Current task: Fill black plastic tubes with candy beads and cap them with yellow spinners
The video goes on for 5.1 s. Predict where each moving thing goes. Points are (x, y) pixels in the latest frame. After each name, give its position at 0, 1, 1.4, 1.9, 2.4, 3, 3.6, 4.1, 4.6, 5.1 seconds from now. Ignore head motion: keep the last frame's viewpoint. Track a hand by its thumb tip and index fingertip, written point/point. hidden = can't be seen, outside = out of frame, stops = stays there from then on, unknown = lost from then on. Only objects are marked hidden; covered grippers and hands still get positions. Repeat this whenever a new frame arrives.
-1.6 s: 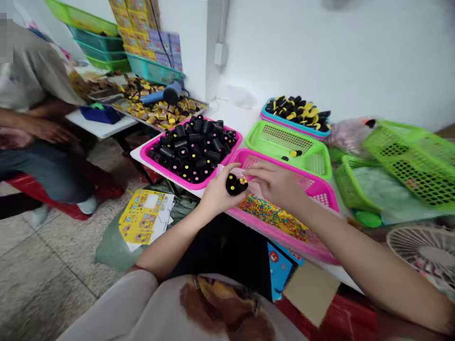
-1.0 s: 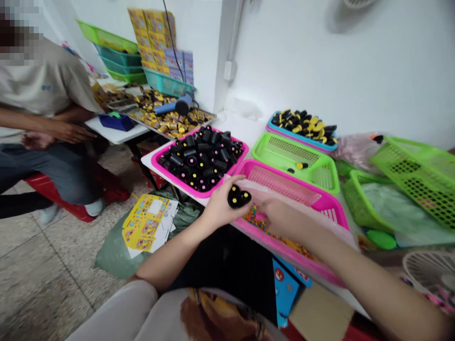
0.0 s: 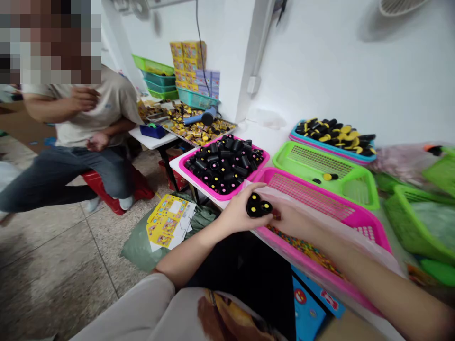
black plastic tube: (266, 207) (274, 211) (275, 210) (278, 208) (273, 202) (272, 198) (270, 200) (272, 199) (274, 198) (281, 199)
black plastic tube: (255, 199) (263, 203) (263, 201) (265, 200) (261, 196) (263, 193) (263, 193) (262, 194) (265, 195) (266, 195)
black plastic tube: (253, 209) (263, 212) (264, 210) (266, 210) (262, 205) (261, 200) (263, 200) (261, 200) (261, 201) (267, 204)
small pink scoop: (276, 214) (269, 191) hidden hidden hidden (289, 195) (266, 191) (279, 201) (293, 211) (287, 225)
left hand: (272, 219)/(266, 187) (277, 221)/(273, 185) (279, 220)/(272, 182) (283, 221)/(276, 181) (280, 213)/(272, 182) (274, 206)/(276, 195) (273, 205)/(275, 194) (270, 206)/(274, 196) (277, 206)/(275, 194) (285, 209)/(272, 196)
right hand: (262, 217)/(249, 202) (280, 198)/(266, 196) unknown

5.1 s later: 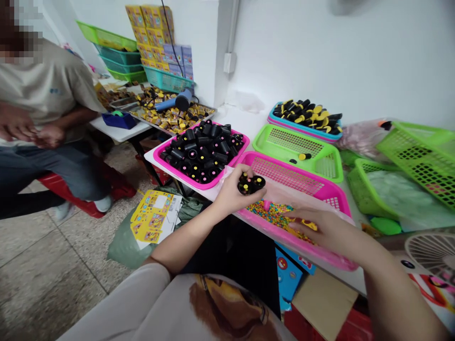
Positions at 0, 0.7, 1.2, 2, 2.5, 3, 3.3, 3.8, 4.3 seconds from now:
black plastic tube: (259, 182) (258, 182) (255, 183) (262, 192) (268, 204) (263, 202) (258, 198) (260, 201) (262, 202)
black plastic tube: (244, 179) (246, 175) (244, 175) (250, 182) (257, 193) (252, 192) (247, 188) (251, 191) (250, 193)
black plastic tube: (245, 188) (244, 184) (243, 185) (247, 195) (254, 206) (248, 203) (244, 199) (248, 202) (247, 203)
yellow spinner cap: hidden hidden hidden hidden (279, 208) (267, 203) (261, 198) (263, 200) (266, 200)
left hand: (263, 191)/(250, 179) (261, 189)/(252, 176) (260, 193)/(253, 173) (269, 206)/(260, 179) (279, 218)/(269, 186) (275, 215)/(264, 178) (268, 210)/(258, 172) (271, 215)/(260, 165) (273, 219)/(259, 167)
right hand: (288, 223)/(277, 219) (296, 228)/(289, 228) unknown

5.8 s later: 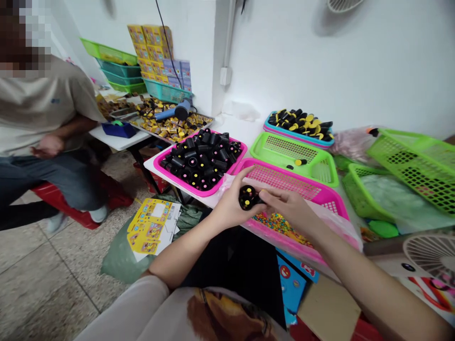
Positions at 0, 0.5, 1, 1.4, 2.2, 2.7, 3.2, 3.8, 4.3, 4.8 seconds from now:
black plastic tube: (260, 197) (299, 158) hidden hidden hidden hidden hidden hidden hidden hidden
black plastic tube: (249, 191) (253, 193) (275, 214) (283, 215) (316, 222) (311, 225) (292, 227) (261, 225) (265, 220) (285, 195)
black plastic tube: (247, 202) (242, 200) (253, 215) (253, 215) (267, 226) (266, 227) (257, 221) (250, 218) (256, 219) (236, 208)
yellow spinner cap: hidden hidden hidden hidden (331, 220) (321, 224) (302, 224) (282, 221) (272, 220) (287, 195)
left hand: (266, 207)/(258, 168) (260, 200)/(253, 175) (275, 224)/(271, 196) (278, 225)/(264, 210) (297, 241)/(278, 210) (297, 241)/(276, 211) (287, 232)/(265, 203) (281, 244)/(264, 201) (285, 245)/(272, 197) (263, 218)/(249, 207)
right hand: (260, 189)/(253, 196) (287, 157)/(293, 153) unknown

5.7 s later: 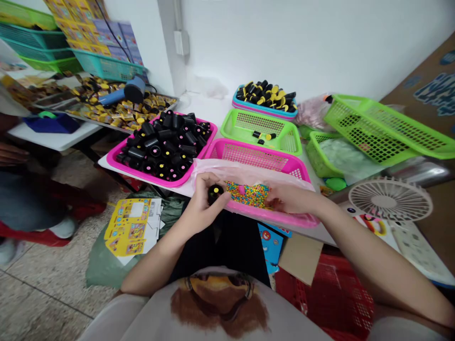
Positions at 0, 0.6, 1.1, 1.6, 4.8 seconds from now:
black plastic tube: (215, 193) (230, 195) (233, 196) (221, 199) (263, 140)
yellow spinner cap: hidden (265, 184) (256, 180) (224, 192) hidden
left hand: (228, 194)/(219, 185) (236, 200)/(227, 191) (241, 203)/(230, 189) (220, 188)/(216, 182) (191, 170)/(192, 163)
right hand: (274, 209)/(271, 212) (265, 186)/(264, 190) (264, 188)/(255, 176) (238, 207)/(221, 198) unknown

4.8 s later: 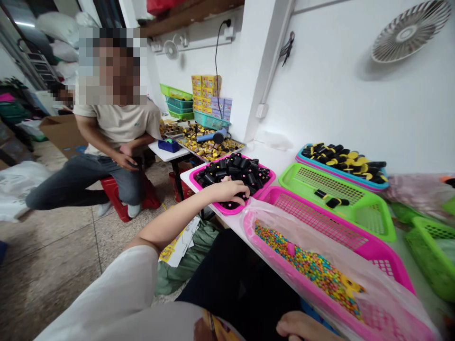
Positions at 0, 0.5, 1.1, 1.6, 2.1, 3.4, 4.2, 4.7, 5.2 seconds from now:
bunch of three black plastic tubes: hidden (227, 173) (219, 188) (223, 185) (270, 252) (288, 277) (292, 281) (294, 281) (289, 294)
left hand: (244, 203)/(247, 198) (234, 179)/(240, 173) (210, 195)/(230, 191) (220, 192)/(233, 190) (269, 264)/(286, 249) (312, 319)/(297, 270) (305, 331)/(315, 276) (298, 322)/(311, 251) (294, 320)/(312, 277)

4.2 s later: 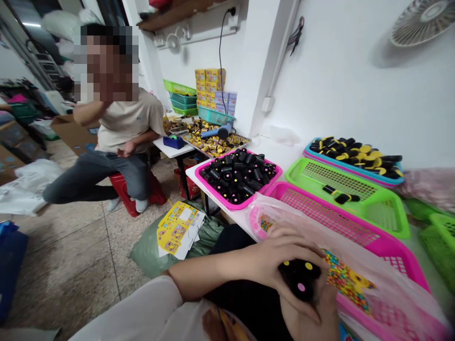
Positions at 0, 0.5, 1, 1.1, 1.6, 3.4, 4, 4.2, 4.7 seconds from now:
bunch of three black plastic tubes: (299, 276) (301, 276) (296, 287) (289, 289) (268, 259) (276, 223) (281, 220) (281, 219) (277, 218)
small pink scoop: (298, 243) (298, 243) (298, 243) (298, 243) (298, 243) (295, 242) (294, 222) (295, 222) hidden
left hand: (312, 323)/(324, 271) (305, 315)/(319, 247) (301, 312)/(320, 272) (296, 313)/(313, 281) (285, 281)/(287, 250) (290, 237)/(287, 215) (293, 233)/(288, 211) stops

